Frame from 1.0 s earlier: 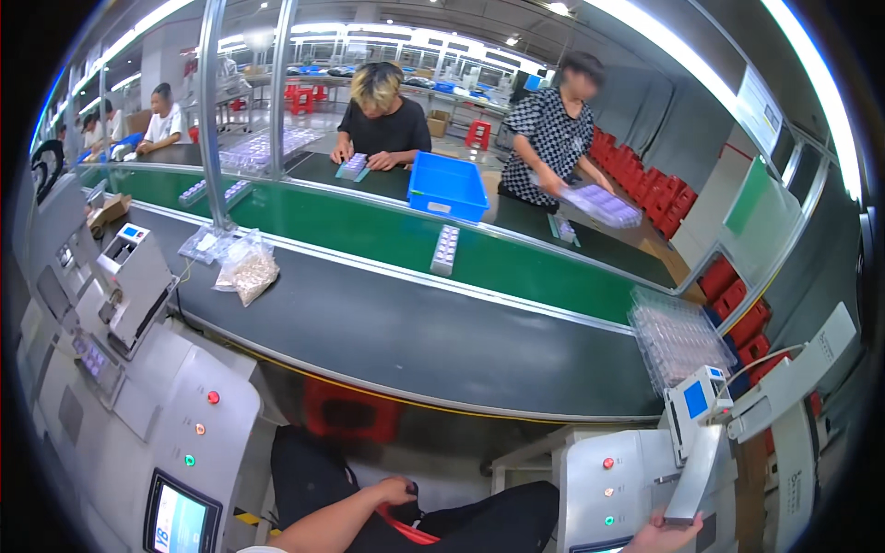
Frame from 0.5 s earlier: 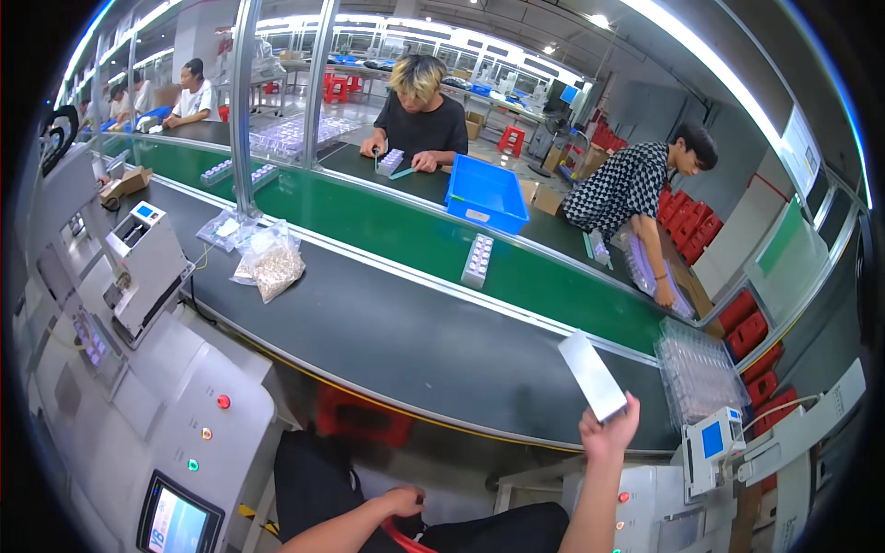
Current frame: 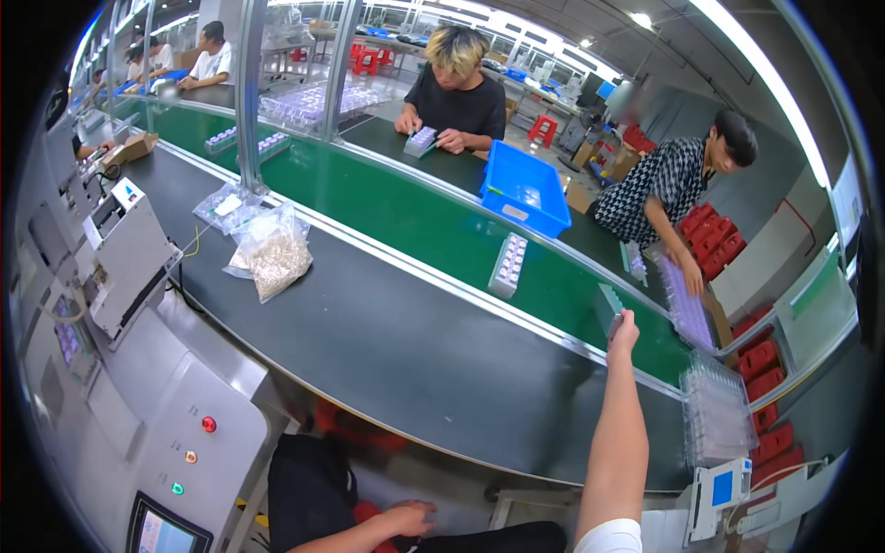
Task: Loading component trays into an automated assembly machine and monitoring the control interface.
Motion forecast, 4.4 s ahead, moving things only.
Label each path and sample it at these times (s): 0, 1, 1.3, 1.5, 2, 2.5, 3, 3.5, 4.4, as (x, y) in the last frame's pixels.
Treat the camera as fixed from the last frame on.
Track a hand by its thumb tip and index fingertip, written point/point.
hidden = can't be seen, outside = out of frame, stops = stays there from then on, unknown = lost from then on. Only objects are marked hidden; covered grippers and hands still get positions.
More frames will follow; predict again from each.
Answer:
grey tray of purple components: (608, 310) (566, 299) (566, 299) (566, 299) (560, 292) (560, 288) (552, 288) stops
left hand: (434, 525)/(434, 510) (417, 525)/(415, 512) (414, 530)/(412, 520) (422, 527)/(422, 514) (442, 529)/(441, 515) (444, 530)/(445, 515) (442, 529)/(442, 514) (443, 527)/(442, 512) (402, 530)/(397, 519)
right hand: (626, 308)/(615, 320) (553, 382)/(561, 373) (560, 357)/(564, 358) (551, 327)/(557, 329) (541, 308)/(544, 306) (548, 303)/(552, 303) (551, 303)/(552, 306) (560, 325)/(570, 332) (537, 397)/(539, 404)

